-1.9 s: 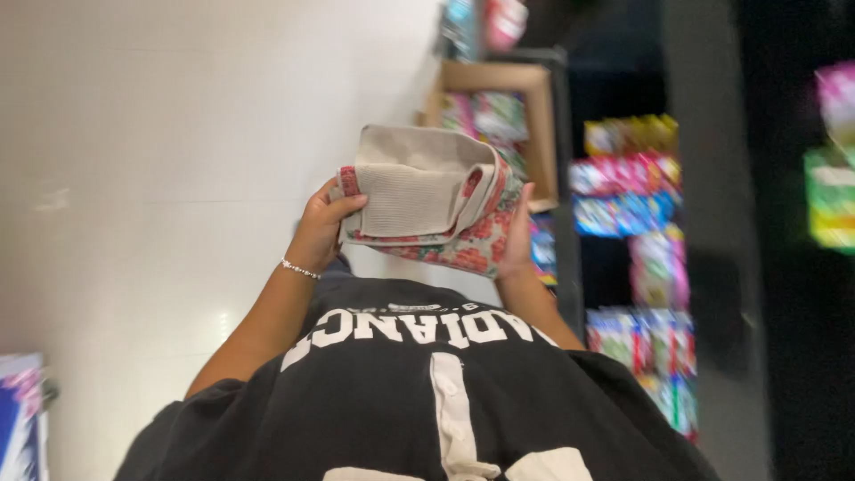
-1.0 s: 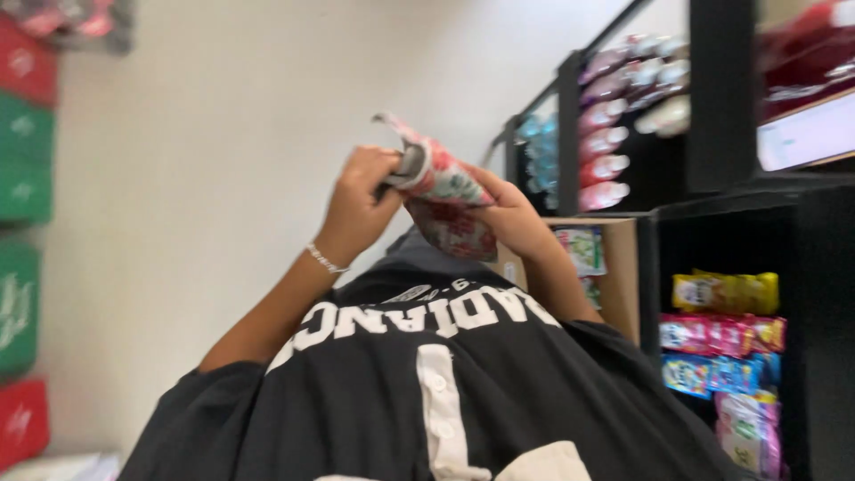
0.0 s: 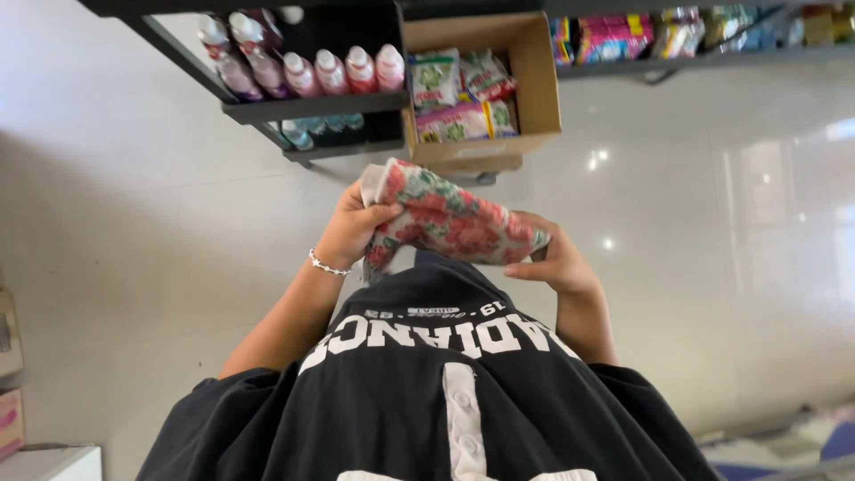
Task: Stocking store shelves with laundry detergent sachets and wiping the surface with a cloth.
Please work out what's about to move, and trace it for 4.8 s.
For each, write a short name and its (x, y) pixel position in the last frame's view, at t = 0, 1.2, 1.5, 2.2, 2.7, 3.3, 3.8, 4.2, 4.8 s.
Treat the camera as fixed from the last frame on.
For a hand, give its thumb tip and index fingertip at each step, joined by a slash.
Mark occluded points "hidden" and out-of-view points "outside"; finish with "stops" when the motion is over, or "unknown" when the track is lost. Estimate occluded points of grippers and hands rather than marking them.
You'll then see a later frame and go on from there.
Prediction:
floral cloth: (448, 223) (690, 171) (691, 147) (578, 121) (458, 277) (348, 416) (284, 428) outside outside
left hand: (400, 210)/(403, 187) (667, 141)/(676, 125) (682, 113)/(688, 92) (543, 91)/(538, 71) (416, 325)/(427, 291) outside outside outside outside
right hand: (503, 278)/(490, 227) (744, 200)/(747, 182) (756, 174)/(756, 157) (696, 134)/(681, 74) (475, 228)/(449, 223) (332, 365)/(320, 383) (304, 392)/(283, 386) (276, 422)/(255, 438) (217, 480)/(148, 480)

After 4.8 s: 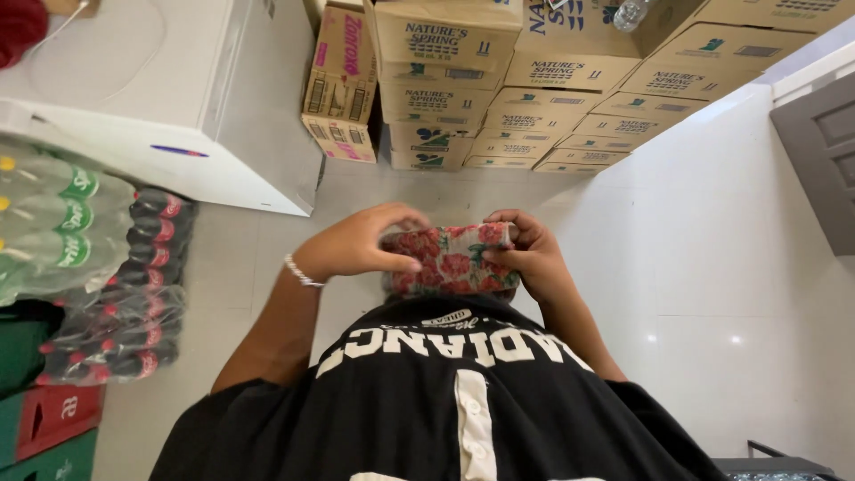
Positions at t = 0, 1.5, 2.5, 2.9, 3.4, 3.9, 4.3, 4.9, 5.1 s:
floral cloth: (450, 259) (354, 103) (382, 78) (327, 22) (484, 193) (497, 335) (449, 387) (434, 413) (456, 453)
bunch of green sachets: hidden (356, 30) (414, 18) (446, 32) (433, 147) (418, 276) (406, 391) (383, 441) outside
left hand: (418, 272)/(430, 238) (350, 58)/(330, 31) (384, 46)/(383, 32) outside (523, 161)/(534, 147) (455, 323)/(492, 335) (467, 371)/(497, 388) (434, 385)/(449, 424) (438, 437)/(477, 460)
right hand: (488, 256)/(490, 219) (369, 20)/outside (415, 14)/(426, 6) (451, 16)/(440, 13) (498, 181)/(511, 165) (486, 341)/(501, 332) (415, 389)/(429, 392) (394, 424)/(411, 442) (409, 456)/(431, 479)

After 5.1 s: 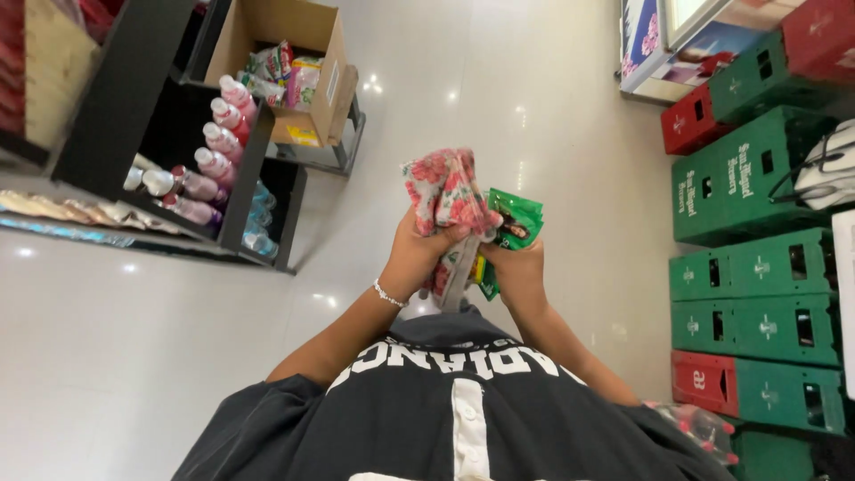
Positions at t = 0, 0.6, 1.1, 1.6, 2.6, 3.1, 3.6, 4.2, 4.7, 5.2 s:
floral cloth: (448, 211) (421, 82) outside outside outside outside outside outside outside outside
bunch of green sachets: (505, 234) (479, 97) outside outside outside outside outside outside outside outside
left hand: (464, 229)/(455, 193) (433, 73)/(426, 46) outside outside outside outside outside outside outside outside
right hand: (481, 242)/(484, 218) (454, 110)/(455, 98) outside outside outside outside outside outside outside outside

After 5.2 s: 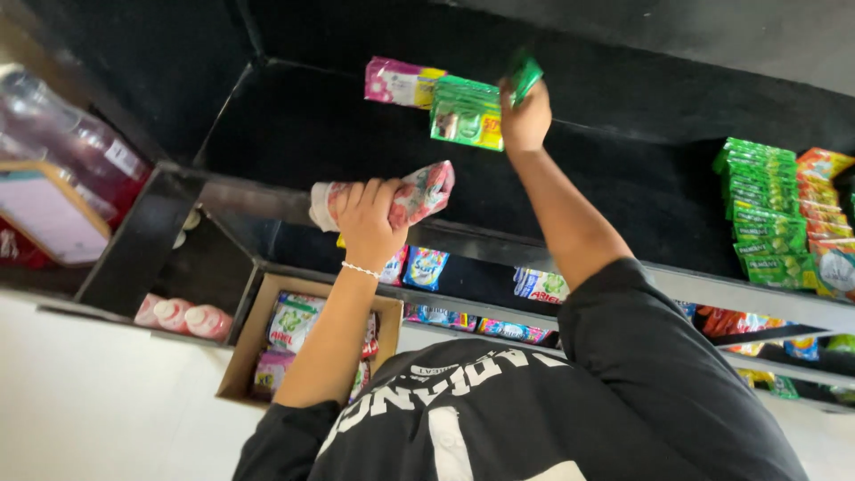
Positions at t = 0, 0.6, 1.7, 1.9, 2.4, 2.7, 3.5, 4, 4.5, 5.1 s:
floral cloth: (394, 199) (289, 258) (278, 314) (256, 341) (305, 355) (309, 327) (206, 410) (221, 325) (365, 265) (435, 126)
bunch of green sachets: (521, 80) (334, 185) (351, 306) (327, 332) (366, 349) (385, 322) (267, 367) (315, 351) (437, 297) (540, 84)
left hand: (406, 209)/(398, 182) (315, 290)/(252, 258) (304, 328)/(269, 301) (265, 339)/(255, 321) (307, 347)/(302, 327) (306, 328)/(311, 305) (227, 402)/(219, 375) (254, 370)/(235, 328) (383, 294)/(377, 264) (441, 131)/(428, 124)
right hand: (500, 89)/(515, 82) (339, 198)/(321, 193) (327, 318)/(323, 307) (310, 349)/(307, 331) (346, 361)/(350, 348) (377, 330)/(396, 306) (252, 387)/(255, 373) (308, 363)/(313, 342) (434, 305)/(438, 288) (541, 91)/(553, 75)

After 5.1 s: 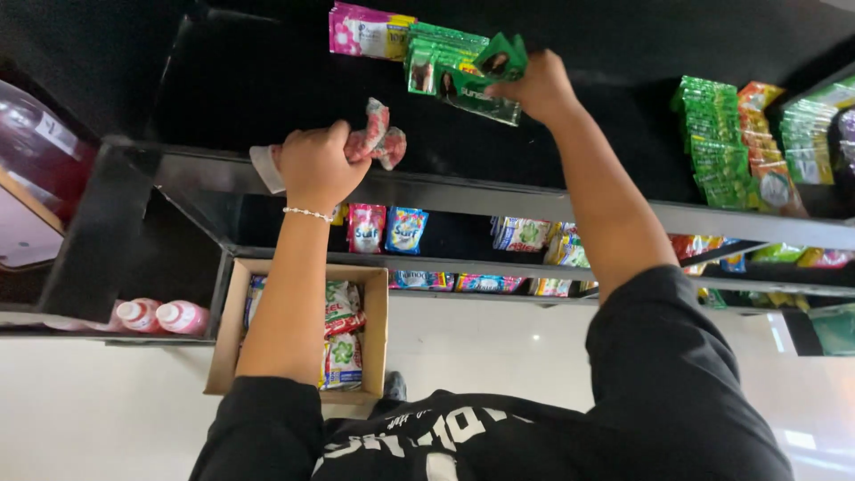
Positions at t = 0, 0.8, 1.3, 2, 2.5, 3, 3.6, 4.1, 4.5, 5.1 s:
floral cloth: (354, 147) (349, 134) (319, 156) (236, 361) (201, 397) (168, 404) (295, 364) (350, 300) (390, 159) (388, 135)
bunch of green sachets: (486, 80) (491, 70) (505, 173) (389, 268) (296, 344) (269, 338) (361, 326) (421, 319) (516, 153) (470, 87)
left hand: (363, 152)/(344, 146) (362, 142)/(340, 136) (329, 189)/(323, 167) (265, 397)/(182, 345) (232, 409)/(186, 353) (115, 395)/(144, 354) (311, 365)/(286, 330) (371, 327)/(368, 277) (402, 168)/(377, 152) (400, 147)/(381, 132)
right hand: (488, 89)/(501, 68) (453, 71)/(472, 45) (512, 162)/(508, 134) (269, 364)/(255, 321) (265, 369)/(265, 350) (260, 368)/(265, 342) (339, 346)/(343, 324) (408, 329)/(412, 313) (539, 162)/(530, 143) (461, 81)/(467, 64)

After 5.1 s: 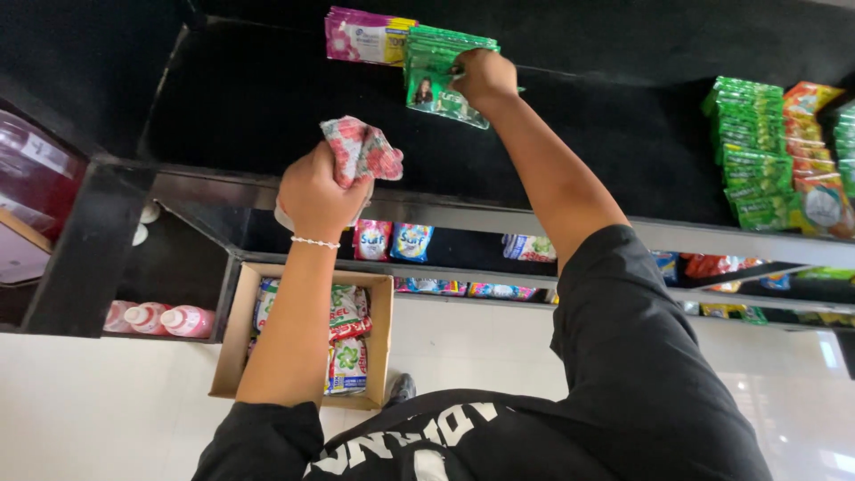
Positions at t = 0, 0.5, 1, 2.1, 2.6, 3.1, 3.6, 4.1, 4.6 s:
floral cloth: (351, 158) (356, 156) (419, 249) (508, 365) (340, 210) (336, 207) (337, 215) (276, 268) outside
bunch of green sachets: (461, 94) (489, 40) (496, 192) (552, 302) (483, 154) (443, 111) (446, 119) hidden hidden
left hand: (366, 170)/(343, 154) (370, 174)/(345, 156) (443, 284)/(417, 233) (499, 405)/(501, 345) (356, 202)/(332, 202) (363, 211)/(331, 212) (363, 217)/(328, 217) (236, 272)/(237, 271) outside
right hand: (449, 88)/(456, 70) (484, 45)/(482, 36) (526, 197)/(490, 165) (531, 339)/(530, 309) (493, 146)/(499, 132) (433, 108)/(423, 89) (423, 162)/(427, 145) (373, 282)/(381, 282) (335, 360)/(332, 358)

